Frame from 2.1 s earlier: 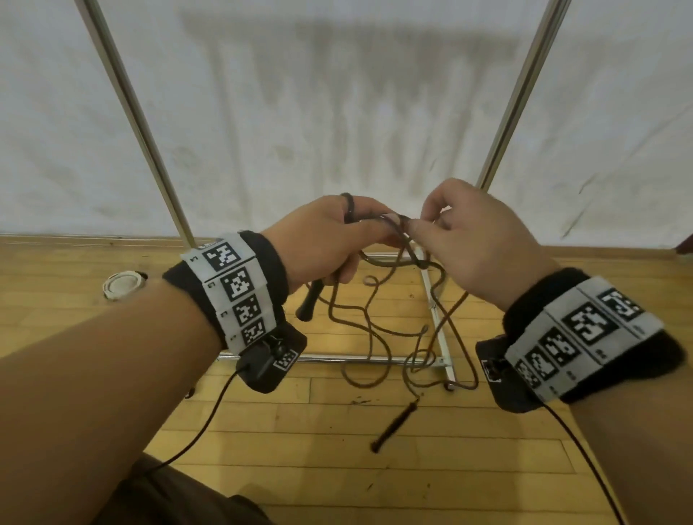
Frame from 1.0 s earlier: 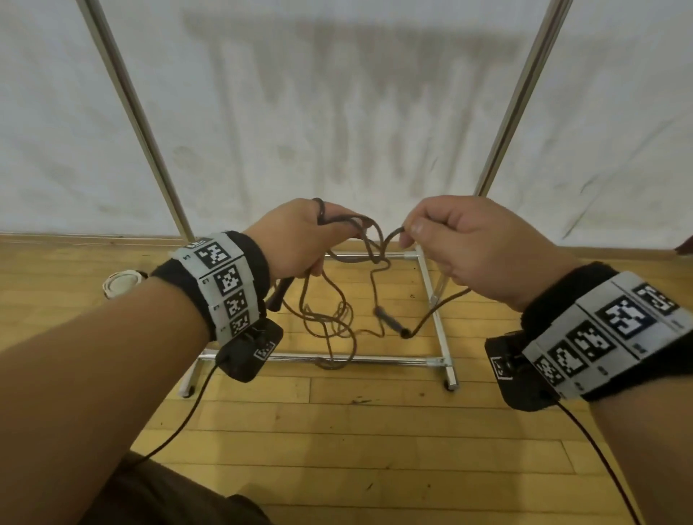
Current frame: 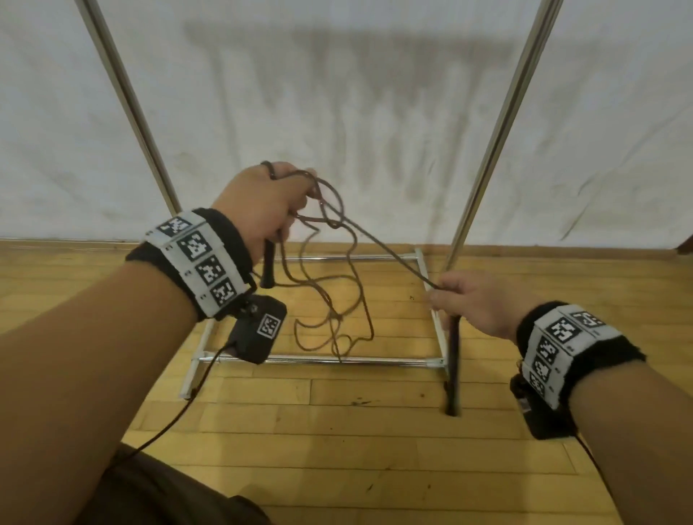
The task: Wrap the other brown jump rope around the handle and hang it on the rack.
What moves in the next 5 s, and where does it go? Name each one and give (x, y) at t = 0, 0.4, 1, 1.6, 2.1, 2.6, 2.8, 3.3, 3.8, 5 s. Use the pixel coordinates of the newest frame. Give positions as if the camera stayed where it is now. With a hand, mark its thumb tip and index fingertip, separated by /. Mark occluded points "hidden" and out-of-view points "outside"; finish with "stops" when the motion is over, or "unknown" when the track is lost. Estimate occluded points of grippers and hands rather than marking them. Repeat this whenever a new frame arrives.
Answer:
brown jump rope with black handles: (330, 265) (347, 282) (352, 285) (362, 305) (336, 327) (337, 344) (351, 345) (406, 379) (410, 394) (414, 295)
left hand: (315, 177)/(322, 191) (357, 229)/(365, 238) (342, 216)/(349, 218) (383, 236)/(392, 239) (332, 200)/(335, 210) (347, 190)/(338, 244) (383, 181)/(353, 245) (340, 344)/(332, 347) (370, 430)/(376, 411) (354, 262)/(340, 246)
right hand: (424, 288)/(428, 307) (404, 237)/(395, 256) (408, 259)/(415, 274) (389, 266)/(386, 241) (464, 231)/(455, 239) (450, 261)/(452, 229) (341, 271)/(333, 256) (420, 306)/(424, 326) (412, 363)/(414, 375) (450, 209)/(409, 202)

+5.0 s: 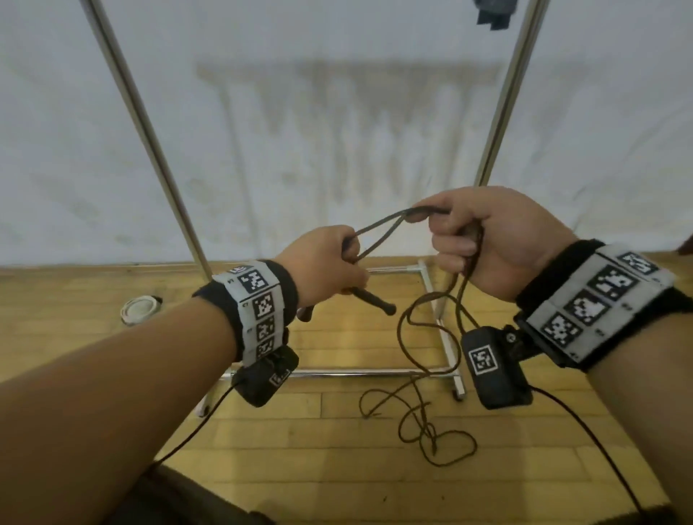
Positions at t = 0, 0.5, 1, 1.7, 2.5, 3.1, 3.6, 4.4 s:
brown jump rope with black handles: (417, 303) (445, 303) (394, 250) (367, 254) (384, 271) (379, 289) (386, 276) (393, 297)
left hand: (360, 275)/(346, 261) (338, 258)/(323, 261) (194, 202)/(193, 198) (339, 219)/(358, 213) (363, 289)/(337, 275) (366, 311)/(368, 291) (386, 309)/(363, 296) (358, 308)/(364, 301)
right hand: (445, 224)/(407, 219) (465, 232)/(452, 220) (565, 323)/(575, 325) (366, 263)/(365, 279) (401, 252)/(400, 277) (384, 278)/(384, 294) (413, 261)/(406, 273) (407, 280)/(396, 288)

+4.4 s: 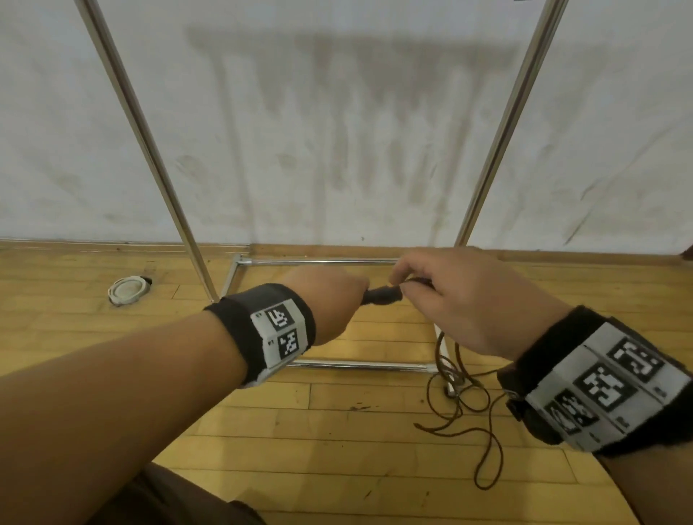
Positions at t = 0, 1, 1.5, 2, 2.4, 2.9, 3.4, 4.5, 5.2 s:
brown jump rope with black handles: (388, 294) (411, 321) (370, 236) (426, 299) (385, 258) (419, 307) (350, 291) (360, 259) (386, 273)
left hand: (350, 303)/(357, 297) (386, 313)/(390, 305) (350, 246)/(352, 241) (405, 294)/(410, 288) (346, 262)/(362, 257) (396, 305)/(396, 297) (322, 292)/(328, 291) (381, 239)/(393, 273) (394, 317)/(392, 310)
right hand: (404, 278)/(391, 286) (407, 277)/(409, 291) (390, 294)/(390, 321) (443, 253)/(438, 276) (385, 323)/(383, 336) (415, 269)/(422, 285) (358, 331)/(360, 346) (373, 255)/(357, 272) (413, 296)/(419, 315)

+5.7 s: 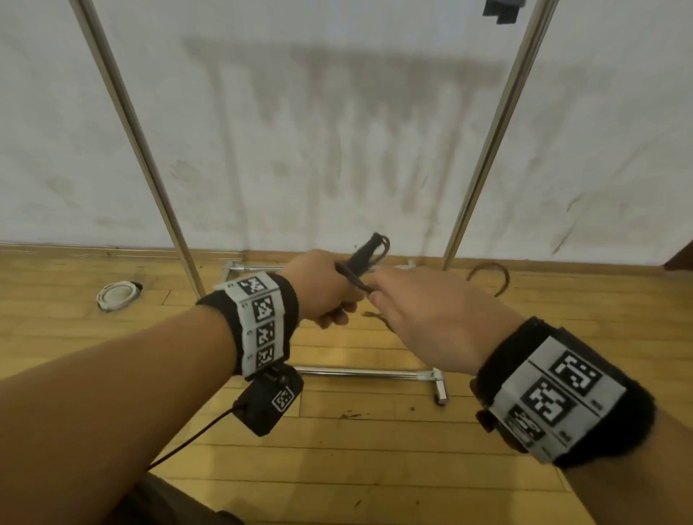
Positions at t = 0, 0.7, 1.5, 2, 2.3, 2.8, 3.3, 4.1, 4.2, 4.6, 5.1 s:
brown jump rope with black handles: (355, 268) (380, 346) (356, 269) (337, 261) (333, 249) (387, 390) (342, 251) (374, 361) (355, 312) (334, 260) (299, 220)
left hand: (356, 295)/(360, 286) (373, 368)/(374, 347) (379, 265)/(372, 284) (342, 275)/(344, 272) (361, 256)/(351, 253) (384, 413)/(371, 396) (357, 269)/(356, 259) (371, 374)/(352, 378) (360, 328)/(356, 334) (364, 267)/(360, 260) (309, 181)/(325, 207)
right hand: (372, 294)/(370, 305) (398, 304)/(396, 313) (390, 301)/(394, 322) (366, 282)/(381, 299) (375, 289)/(375, 317) (381, 324)/(393, 345) (374, 278)/(372, 290) (374, 310)/(377, 326) (364, 302)/(364, 308) (374, 270)/(373, 280) (381, 291)/(382, 320)

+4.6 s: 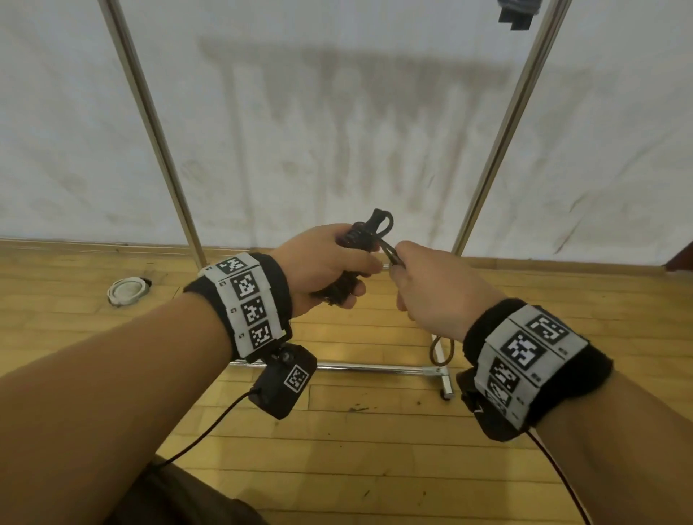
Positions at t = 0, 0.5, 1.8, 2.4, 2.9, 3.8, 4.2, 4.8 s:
brown jump rope with black handles: (353, 254) (321, 215) (358, 273) (408, 335) (359, 287) (359, 291) (366, 293) (367, 290)
left hand: (382, 261)/(377, 254) (331, 178)/(344, 204) (383, 261)/(382, 266) (432, 350)/(409, 359) (393, 259)/(393, 264) (397, 262)/(392, 265) (397, 230)/(395, 267) (392, 240)/(393, 265)
right hand: (392, 263)/(389, 274) (399, 284)/(400, 311) (407, 267)/(406, 289) (405, 283)/(408, 296) (418, 240)/(405, 232) (404, 249)/(407, 243) (398, 257)/(400, 242) (408, 241)/(401, 221)

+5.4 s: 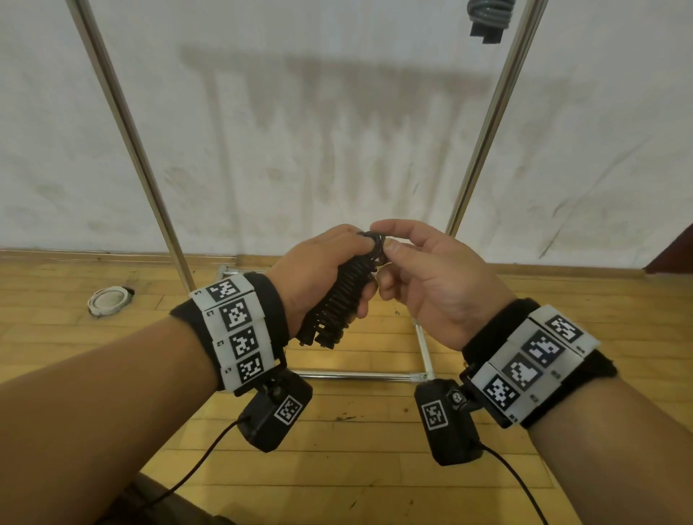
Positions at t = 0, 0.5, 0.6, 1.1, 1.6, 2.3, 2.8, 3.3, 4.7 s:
brown jump rope with black handles: (342, 292) (331, 296) (335, 287) (330, 302) (352, 280) (370, 311) (326, 232) (218, 11) outside
left hand: (372, 244)/(375, 257) (382, 274)/(373, 264) (377, 288)/(364, 265) (387, 262)/(371, 257) (371, 284)/(358, 282) (389, 253)/(391, 270) (363, 167)/(345, 171) outside outside
right hand: (386, 250)/(372, 232) (389, 266)/(371, 240) (387, 273)/(372, 251) (384, 253)/(371, 239) (402, 264)/(408, 244) (401, 234)/(393, 218) (350, 152)/(342, 167) outside outside

